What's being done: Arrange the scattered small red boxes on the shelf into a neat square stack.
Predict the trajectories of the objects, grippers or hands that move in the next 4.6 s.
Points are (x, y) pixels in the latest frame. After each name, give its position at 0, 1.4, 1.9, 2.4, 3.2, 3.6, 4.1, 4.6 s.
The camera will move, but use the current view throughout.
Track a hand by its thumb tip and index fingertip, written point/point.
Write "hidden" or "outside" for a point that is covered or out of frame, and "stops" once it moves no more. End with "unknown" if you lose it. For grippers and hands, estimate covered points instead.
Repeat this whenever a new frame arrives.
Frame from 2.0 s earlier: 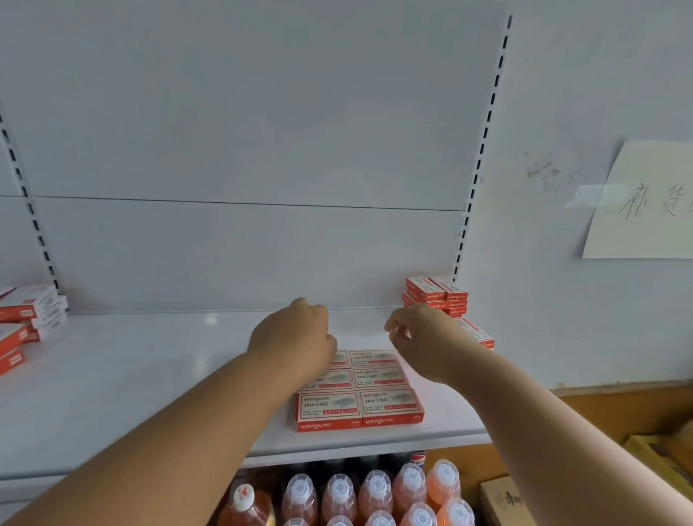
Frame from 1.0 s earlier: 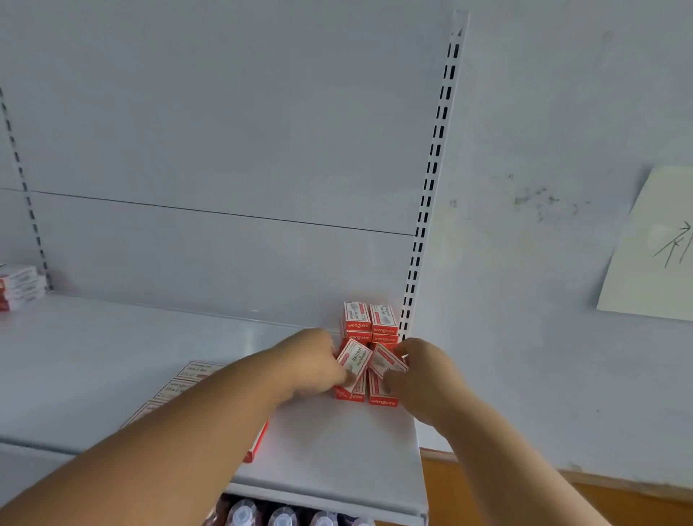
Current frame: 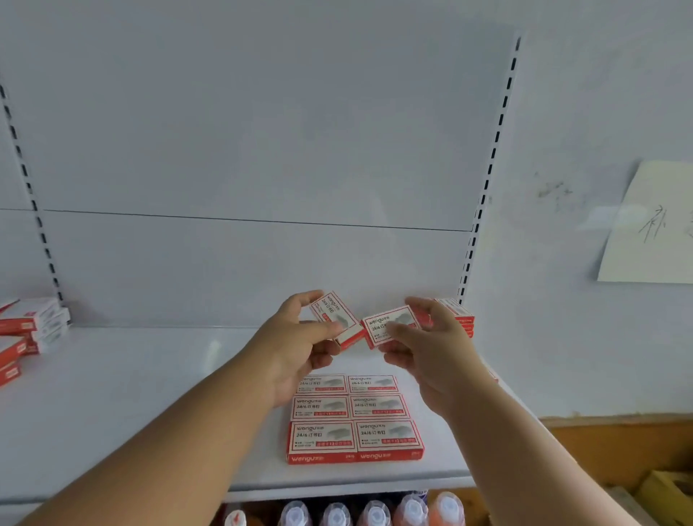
small red and white staple box: (337, 319) (323, 365) stops
small red and white staple box: (391, 326) (365, 363) (363, 366) (369, 365) stops
small red and white staple box: (455, 372) (455, 372) (455, 372) (455, 375) (456, 380) (424, 340) (339, 320) (328, 352)
small red and white staple box: (481, 377) (481, 377) (481, 377) (482, 377) (484, 376) (475, 335) (398, 306) (365, 350)
left hand: (343, 328)/(330, 296) (314, 353)/(313, 356) (325, 354)/(319, 361) (378, 343)/(372, 337) (473, 406)/(452, 374) (439, 378)/(421, 319) (336, 318)/(343, 304) (319, 338)/(323, 341)
right hand: (386, 325)/(399, 304) (367, 353)/(367, 359) (363, 357)/(366, 364) (435, 348)/(423, 350) (481, 395)/(466, 361) (462, 366)/(459, 319) (390, 325)/(387, 300) (387, 339)/(368, 348)

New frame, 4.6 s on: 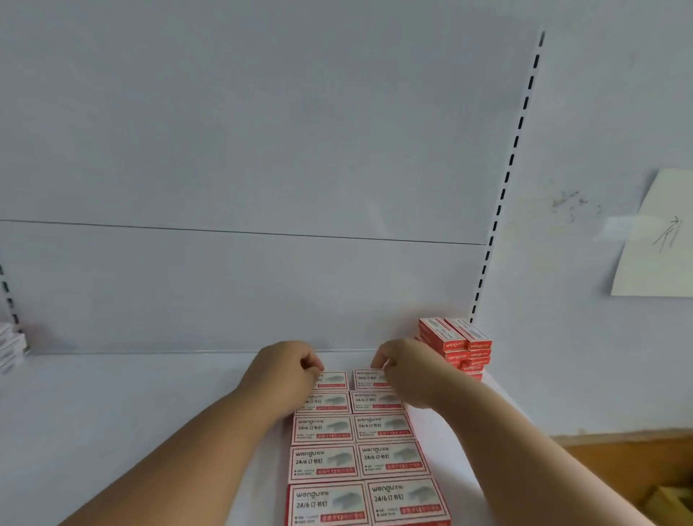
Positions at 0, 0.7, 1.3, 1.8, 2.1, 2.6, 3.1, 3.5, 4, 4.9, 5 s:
small red and white staple box: (442, 332) (442, 332) (442, 332) (433, 332) (420, 311) (362, 386) (334, 481) (327, 482) stops
small red and white staple box: (469, 332) (469, 332) (469, 332) (480, 325) (478, 309) (433, 373) (410, 480) (401, 480) stops
small red and white staple box: hidden hidden hidden hidden (441, 340) (441, 340) (441, 340) (441, 340) (441, 340) (422, 324) (411, 317)
small red and white staple box: hidden hidden hidden hidden hidden (469, 340) (469, 340) (469, 340) (469, 340) (477, 328) (476, 327)
left hand: (318, 365)/(323, 370) (316, 363)/(322, 368) (403, 337)/(408, 337) (433, 332)/(423, 345) (414, 323)/(419, 314) (336, 382)/(362, 372) (311, 447)/(330, 439) (351, 490)/(336, 445) (449, 379)/(446, 371) (413, 325)/(423, 318) (401, 319)/(410, 309)
right hand: (395, 366)/(373, 376) (372, 365)/(368, 369) (456, 321)/(454, 312) (488, 338)/(479, 340) (479, 327)/(476, 320) (445, 376)/(432, 371) (425, 454)/(411, 465) (404, 454)/(402, 467) (476, 365)/(479, 364) (489, 331)/(482, 324) (488, 331)/(479, 323)

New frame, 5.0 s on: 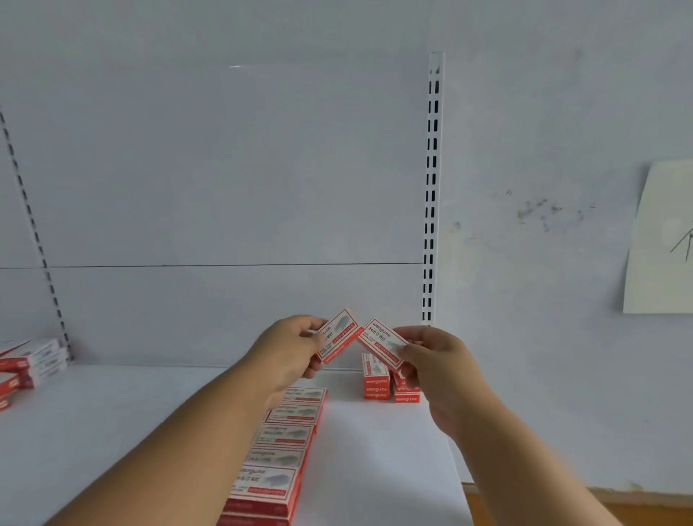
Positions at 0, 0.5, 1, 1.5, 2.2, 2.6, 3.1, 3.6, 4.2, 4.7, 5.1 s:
small red and white staple box: (337, 335) (219, 431) (226, 442) stops
small red and white staple box: (384, 344) (285, 438) (276, 448) stops
small red and white staple box: (375, 367) (375, 367) (375, 367) (375, 367) (374, 363) (357, 354) (280, 339) (214, 362) (207, 364) (185, 390) (169, 400)
small red and white staple box: (405, 379) (405, 379) (405, 379) (405, 379) (403, 363) (396, 361) (339, 355) (236, 412) (236, 415) (211, 445) (178, 463)
left hand: (318, 336)/(331, 327) (199, 419)/(218, 420) (214, 432)/(227, 435) (249, 406)/(262, 408) (392, 377)/(368, 360) (376, 383)/(357, 343) (281, 339)/(270, 324) (216, 359)/(205, 336) (203, 388)/(201, 350) (188, 420)/(175, 375) (174, 430)/(172, 386)
right hand: (396, 348)/(385, 340) (302, 433)/(289, 430) (292, 435)/(274, 439) (327, 407)/(322, 413) (402, 372)/(408, 361) (413, 373)/(397, 362) (357, 363)/(338, 352) (240, 357)/(236, 385) (232, 365)/(229, 386) (203, 389)/(209, 406) (174, 395)/(185, 420)

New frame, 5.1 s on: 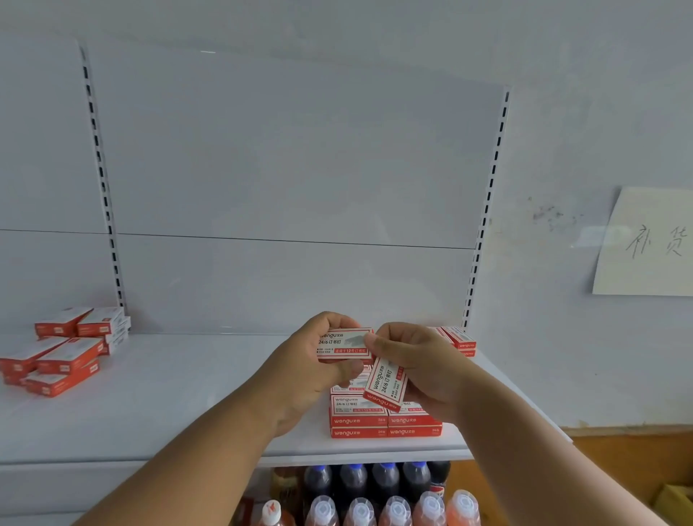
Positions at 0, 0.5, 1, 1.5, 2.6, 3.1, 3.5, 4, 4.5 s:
small red and white staple box: (344, 344) (353, 337) (358, 342) (355, 368) hidden (351, 372) stops
small red and white staple box: (387, 383) (402, 329) (405, 342) (392, 368) hidden (396, 370) stops
small red and white staple box: (439, 339) (439, 339) (439, 339) (439, 339) (439, 336) (412, 308) (351, 338) (348, 353) (352, 354)
small red and white staple box: (459, 337) (459, 337) (459, 337) (459, 337) (460, 330) (449, 306) (408, 343) (390, 355) (388, 356)
left hand: (360, 365)/(358, 330) (371, 358)/(365, 327) (375, 353)/(367, 333) (361, 362)/(362, 359) (439, 339)/(427, 342) (411, 307)/(416, 305) (350, 333)/(352, 331) (342, 347)/(347, 351) (349, 352)/(352, 353)
right hand: (366, 336)/(366, 357) (405, 309)/(399, 320) (403, 332)/(403, 339) (384, 360)/(387, 363) (466, 337)/(461, 332) (454, 314)/(446, 306) (418, 337)/(409, 339) (403, 349)/(394, 350) (399, 348)/(387, 352)

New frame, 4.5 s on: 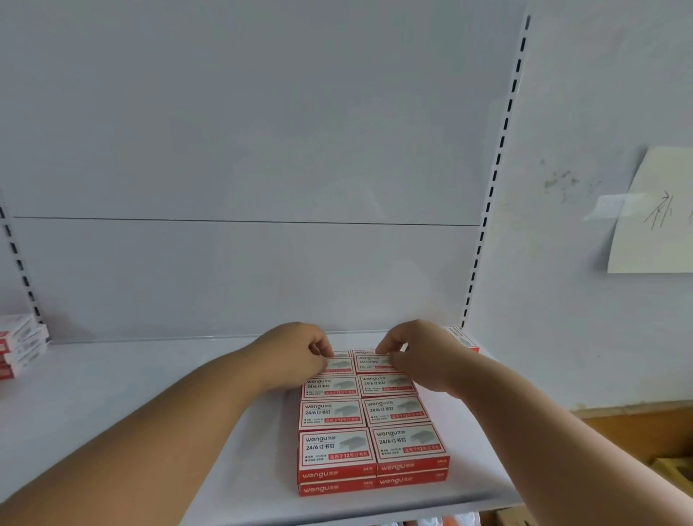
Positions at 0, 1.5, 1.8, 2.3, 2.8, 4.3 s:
small red and white staple box: hidden (391, 302) (336, 310) (329, 347) (335, 346) (328, 352)
small red and white staple box: (463, 338) (442, 307) (390, 318) (373, 347) (371, 347) (375, 351)
left hand: (328, 361)/(332, 362) (383, 306)/(386, 286) (341, 317)/(333, 290) (339, 345)/(342, 335) (339, 345)/(349, 334) (345, 479)/(330, 437)
right hand: (390, 352)/(376, 357) (433, 306)/(420, 302) (390, 318)/(387, 312) (380, 338)/(372, 343) (373, 325)/(374, 349) (410, 482)/(416, 432)

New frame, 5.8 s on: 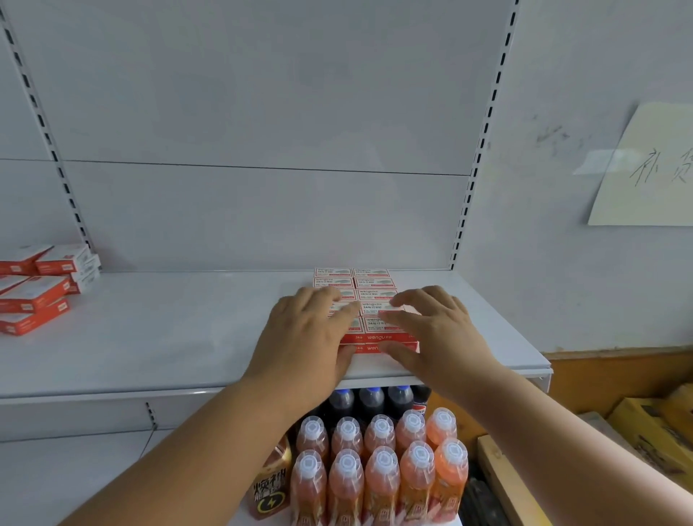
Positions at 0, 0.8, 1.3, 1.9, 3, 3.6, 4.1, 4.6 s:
left hand: (350, 351)/(348, 306) (340, 347)/(324, 301) (326, 340)/(323, 328) (316, 310)/(304, 319) (321, 295)/(307, 320) (326, 284)/(318, 302) (323, 274)/(311, 296) (323, 261)/(310, 283)
right hand: (383, 346)/(382, 317) (394, 341)/(400, 307) (402, 346)/(405, 331) (406, 315)/(411, 312) (395, 289)/(407, 323) (387, 284)/(402, 307) (379, 270)/(393, 292) (378, 263)/(389, 280)

